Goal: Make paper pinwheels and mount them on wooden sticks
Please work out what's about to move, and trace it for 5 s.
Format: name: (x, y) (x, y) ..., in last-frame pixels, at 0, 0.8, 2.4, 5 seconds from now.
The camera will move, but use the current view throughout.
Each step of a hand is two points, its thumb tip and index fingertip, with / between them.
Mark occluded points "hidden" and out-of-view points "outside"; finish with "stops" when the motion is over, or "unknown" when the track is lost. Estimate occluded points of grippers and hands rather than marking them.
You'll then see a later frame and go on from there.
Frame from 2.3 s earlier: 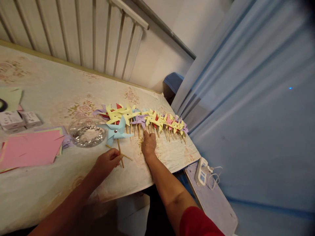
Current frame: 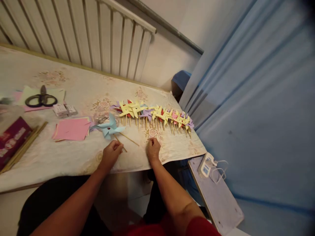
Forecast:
light blue paper pinwheel: (109, 128) (109, 128) (137, 124) (153, 125)
right hand: (152, 142)/(148, 140) (149, 150)/(146, 147) (145, 149)/(145, 150) (158, 150)/(157, 149)

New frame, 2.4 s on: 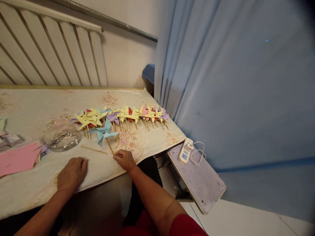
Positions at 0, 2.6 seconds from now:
light blue paper pinwheel: (104, 133) (122, 130)
right hand: (113, 157)/(113, 158) (130, 153)/(128, 153)

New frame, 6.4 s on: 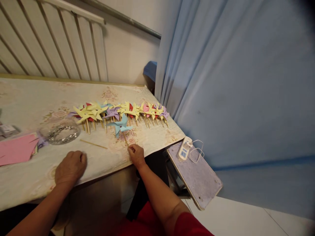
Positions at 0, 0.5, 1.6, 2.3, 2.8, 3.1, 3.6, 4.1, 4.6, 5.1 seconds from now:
light blue paper pinwheel: (121, 126) (120, 126) (144, 109) (144, 109) (121, 116) (104, 143) (103, 146) stops
yellow paper pinwheel: hidden hidden hidden hidden (136, 111) (136, 111) (136, 111) (136, 111) (149, 111) (149, 110)
right hand: (129, 149)/(128, 150) (131, 147)/(129, 148) (147, 129)/(145, 129) (147, 128)/(145, 128) (136, 134)/(134, 136) (134, 138)/(133, 139) (139, 125)/(138, 127) (139, 125)/(138, 126) (153, 125)/(150, 127) (150, 123)/(147, 125)

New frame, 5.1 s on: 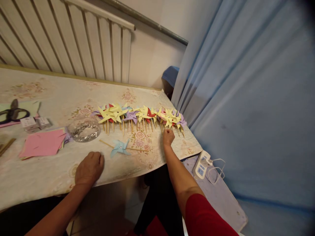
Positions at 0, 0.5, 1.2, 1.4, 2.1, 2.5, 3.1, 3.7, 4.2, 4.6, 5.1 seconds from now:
light blue paper pinwheel: (120, 148) (120, 148) (120, 148) (120, 148) (120, 148) (120, 148) (120, 148) (120, 146) (141, 121) (154, 113) (153, 111)
yellow paper pinwheel: (169, 117) (161, 115) (159, 115) stops
right hand: (167, 131)/(164, 132) (161, 128)/(158, 128) (159, 127)/(157, 128) (159, 128)/(157, 128) (160, 128)/(157, 128) (159, 128)/(157, 128) (147, 146)/(146, 147) (145, 150)/(143, 152) (151, 142)/(149, 143) (156, 132)/(153, 132) (154, 130)/(152, 130)

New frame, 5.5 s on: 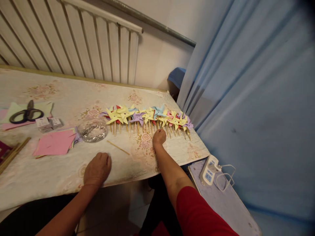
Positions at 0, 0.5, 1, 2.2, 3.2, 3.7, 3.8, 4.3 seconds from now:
left hand: (109, 156)/(107, 161) (109, 156)/(107, 161) (109, 156)/(107, 160) (109, 156)/(107, 159) (91, 162)/(94, 163) (69, 157)/(59, 151) (68, 156)/(59, 151) (62, 154)/(62, 153)
right hand: (160, 131)/(157, 131) (159, 131)/(157, 131) (159, 132)/(157, 131) (155, 147)/(152, 146) (146, 154)/(145, 155) stops

